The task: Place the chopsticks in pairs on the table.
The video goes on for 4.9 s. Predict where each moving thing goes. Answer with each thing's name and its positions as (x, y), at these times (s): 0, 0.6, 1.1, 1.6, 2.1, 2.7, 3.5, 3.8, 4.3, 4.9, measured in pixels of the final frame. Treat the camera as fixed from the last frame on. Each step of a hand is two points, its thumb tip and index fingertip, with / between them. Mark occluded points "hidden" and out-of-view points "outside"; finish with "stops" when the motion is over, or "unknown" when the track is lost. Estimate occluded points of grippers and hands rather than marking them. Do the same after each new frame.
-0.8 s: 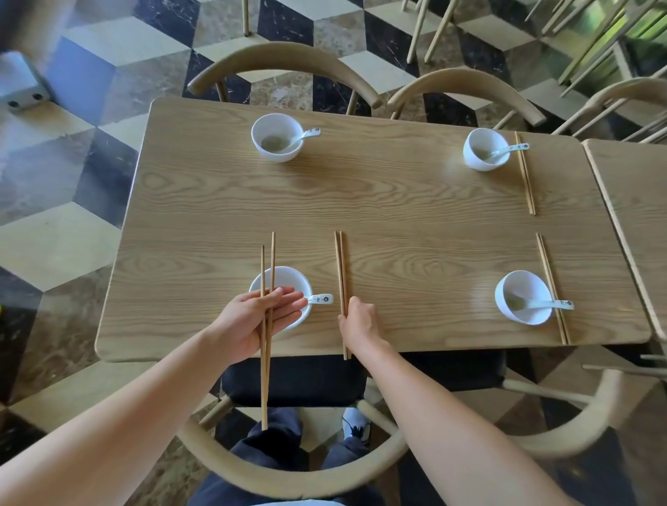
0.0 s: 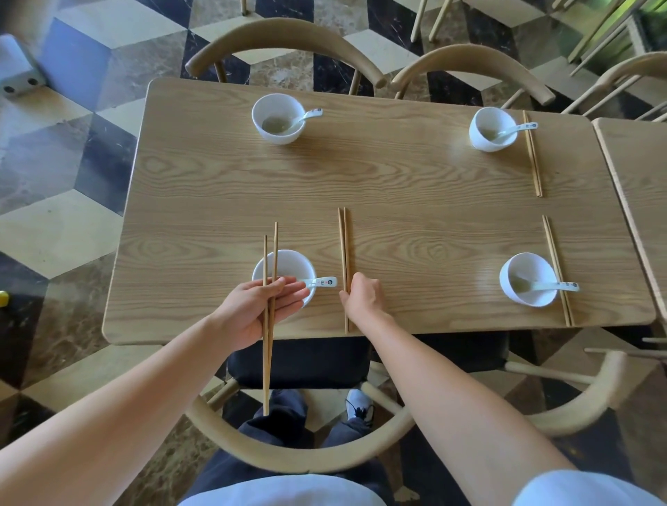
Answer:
pair of wooden chopsticks: (269, 318) (280, 314) (289, 320) (288, 317) (283, 306) (274, 297) (329, 346) (384, 365) (406, 398) (411, 396)
left hand: (284, 283)/(298, 284) (298, 283)/(310, 284) (307, 290)/(319, 291) (305, 286)/(316, 287) (300, 273)/(313, 274) (292, 266)/(305, 267) (335, 309)/(355, 308) (392, 324)/(409, 323) (395, 324)/(424, 336) (396, 318)/(424, 334)
right hand: (345, 289)/(353, 292) (346, 295)/(357, 292) (348, 292)/(356, 291) (344, 293)/(354, 295) (341, 247)/(351, 251) (346, 248)/(352, 249) (373, 350)/(370, 361) (409, 422)/(392, 424) (422, 458)/(408, 465) (430, 464)/(423, 475)

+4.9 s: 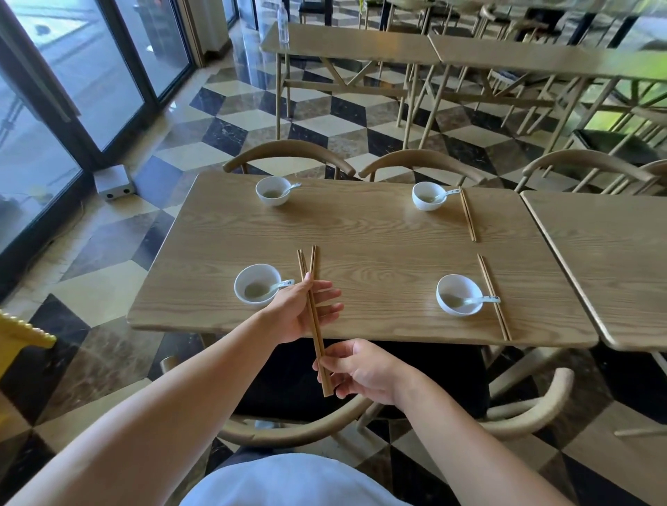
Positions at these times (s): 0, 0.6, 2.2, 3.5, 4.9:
pair of wooden chopsticks: (315, 321) (318, 305) (316, 205) (317, 209) (316, 203)
left hand: (312, 275)/(333, 289) (321, 301)/(325, 299) (318, 212)/(316, 218) (273, 241)/(263, 224) (273, 241)/(263, 224)
right hand: (318, 359)/(314, 369) (317, 341)/(312, 348) (324, 223)/(319, 227) (314, 223)/(319, 224) (313, 217)/(317, 218)

